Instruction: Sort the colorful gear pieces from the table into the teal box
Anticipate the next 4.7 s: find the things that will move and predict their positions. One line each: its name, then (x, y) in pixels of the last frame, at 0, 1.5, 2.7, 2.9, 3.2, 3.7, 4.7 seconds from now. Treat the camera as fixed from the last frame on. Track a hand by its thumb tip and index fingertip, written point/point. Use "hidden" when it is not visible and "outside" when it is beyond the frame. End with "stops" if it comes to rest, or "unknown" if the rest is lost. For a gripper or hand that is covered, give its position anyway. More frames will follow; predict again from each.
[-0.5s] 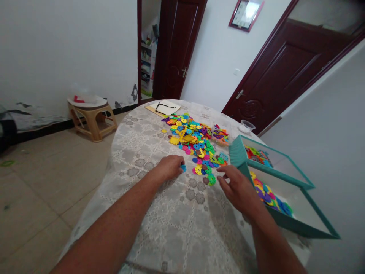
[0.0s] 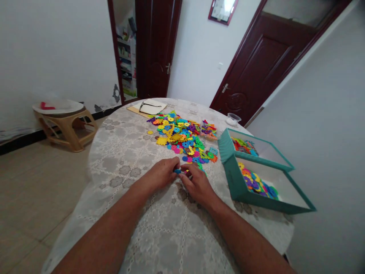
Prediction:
orange square gear piece: (214, 158) (214, 158) (214, 158) (214, 158) hidden hidden (195, 165)
left hand: (174, 174)/(176, 172) (181, 186)/(185, 185) (182, 184)/(185, 178) (182, 183)/(185, 179) (181, 181)/(185, 173) (180, 181)/(184, 174) (178, 176)/(181, 170)
right hand: (181, 176)/(179, 170) (197, 179)/(199, 174) (252, 167)/(250, 161) (239, 164)/(234, 157) (203, 156)/(203, 151) (193, 163)/(195, 158) (195, 172)/(191, 161)

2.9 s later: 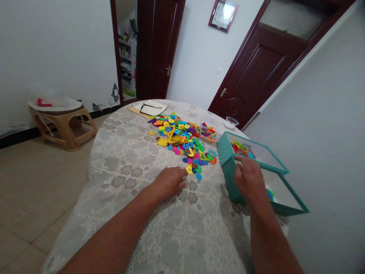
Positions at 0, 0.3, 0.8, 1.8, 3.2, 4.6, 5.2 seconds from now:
orange square gear piece: (213, 161) hidden hidden (195, 167) (193, 171) (186, 170) hidden
left hand: (183, 184)/(186, 179) (182, 181)/(186, 174) (182, 181)/(185, 175) (179, 177)/(182, 171) (186, 176)/(194, 165) (185, 168)/(183, 169) (173, 171)/(176, 168)
right hand: (238, 166)/(234, 159) (204, 158)/(203, 153) (193, 164)/(195, 159) (195, 173)/(192, 162) (192, 171)/(189, 168) (188, 169)/(183, 169) (241, 146)/(240, 140)

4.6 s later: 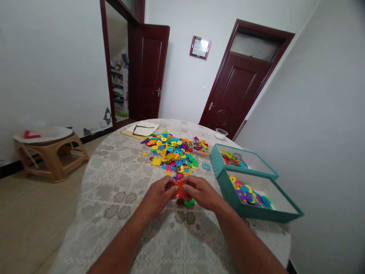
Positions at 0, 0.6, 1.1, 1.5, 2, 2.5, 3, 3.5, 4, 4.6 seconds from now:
green flower gear bunch: (189, 202) (189, 202) (190, 197) (189, 198) (188, 197) (239, 170) hidden hidden hidden hidden
blue and yellow gear bunch: hidden (186, 186) (186, 186) (186, 186) (186, 186) (186, 186) (185, 190) (184, 193) (187, 194) hidden
left hand: (180, 187)/(178, 189) (169, 191)/(172, 188) (180, 204)/(181, 200) (180, 204)/(181, 201) (180, 200)/(183, 195) (179, 196)/(183, 189) (179, 201)/(183, 194) (179, 200)/(180, 194) (179, 197)/(182, 191) (178, 198)/(181, 189)
right hand: (183, 187)/(178, 188) (230, 157)/(229, 152) (193, 204)/(194, 192) (190, 205)/(189, 199) (186, 203)/(184, 199) (239, 170)/(236, 166) (187, 190)/(187, 179) (185, 198)/(180, 188) (185, 197)/(182, 197) (236, 173)/(236, 165)

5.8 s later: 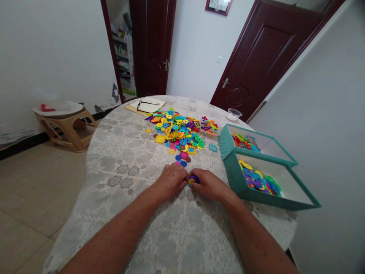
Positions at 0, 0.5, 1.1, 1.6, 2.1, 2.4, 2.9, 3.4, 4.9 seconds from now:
magenta and blue gear bunch: (182, 159) (182, 159) (182, 159) (182, 159) (177, 165) (178, 169) (180, 170) (181, 172) (184, 176)
left hand: (185, 182)/(186, 182) (186, 183)/(185, 181) (178, 173)/(180, 162) (178, 173)/(182, 165) (176, 172)/(178, 163) (178, 172)/(179, 167) (178, 174)/(178, 167) (177, 175)/(178, 168) (181, 180)/(187, 170)
right hand: (193, 185)/(190, 183) (194, 183)/(192, 181) (250, 157)/(248, 150) (192, 167)/(186, 161) (184, 161)/(180, 156) (186, 171)/(181, 168) (190, 164)/(183, 156) (189, 168)/(181, 166) (187, 180)/(183, 174)

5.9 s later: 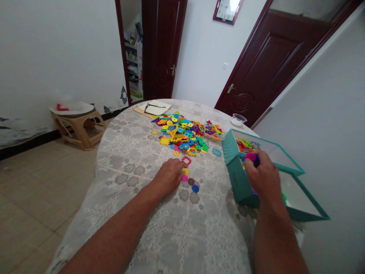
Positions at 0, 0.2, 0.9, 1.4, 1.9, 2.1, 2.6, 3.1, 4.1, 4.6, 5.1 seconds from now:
magenta and blue gear bunch: (252, 158) (265, 163) hidden hidden hidden hidden hidden hidden hidden hidden hidden
dark blue round gear: (196, 188) (196, 188) (195, 187) (195, 180) (195, 180) (196, 177) (236, 159) hidden hidden hidden hidden
pink round gear: (185, 178) (185, 178) (185, 178) (185, 178) (188, 180) (189, 177) (232, 157) hidden hidden hidden hidden
left hand: (181, 175)/(187, 170) (184, 179)/(185, 172) (185, 180)/(184, 177) (184, 178)/(182, 176) (184, 178)/(184, 178) (184, 178)/(186, 178) (184, 179)/(190, 170) (185, 179)/(189, 174) (187, 179)/(188, 178) (186, 179)/(187, 179) (181, 171)/(184, 167)
right hand: (248, 160)/(248, 156) (263, 164)/(266, 161) (198, 190)/(197, 189) (192, 182)/(193, 182) (193, 185)/(193, 183) (191, 182)/(190, 178) (231, 158)/(229, 156) (233, 159)/(230, 154) (196, 177)/(192, 175) (262, 158)/(258, 152) (210, 163)/(206, 152)

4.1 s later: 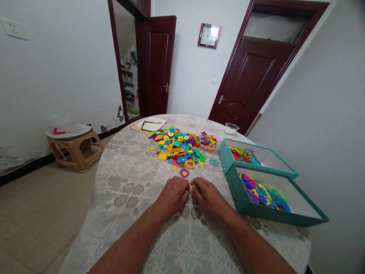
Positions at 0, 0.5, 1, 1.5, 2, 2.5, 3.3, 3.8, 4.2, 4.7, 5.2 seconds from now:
light blue square gear piece: (214, 162) (214, 162) (214, 162) hidden hidden hidden (195, 189) (199, 189) (202, 189) (193, 185) (192, 185)
red square frame piece: (184, 173) (184, 173) (184, 173) (184, 173) (184, 173) (183, 174) (188, 181) (191, 185) stops
yellow square frame piece: (190, 164) (190, 164) (190, 164) (190, 164) (190, 164) (188, 167) (190, 188) (199, 180) (193, 188) stops
left hand: (188, 193)/(188, 193) (186, 194)/(187, 193) (181, 186)/(184, 181) (183, 188)/(185, 175) (185, 189)/(186, 176) (185, 189)/(184, 178) (184, 192)/(188, 191) (185, 188)/(189, 183) stops
right hand: (196, 190)/(191, 189) (255, 165)/(251, 160) (209, 175)/(204, 164) (211, 165)/(211, 163) (205, 167)/(208, 163) (190, 172)/(192, 169) (189, 191)/(193, 187) (201, 185)/(199, 185) (203, 194)/(195, 185) (191, 191)/(192, 178) (190, 191)/(192, 181)

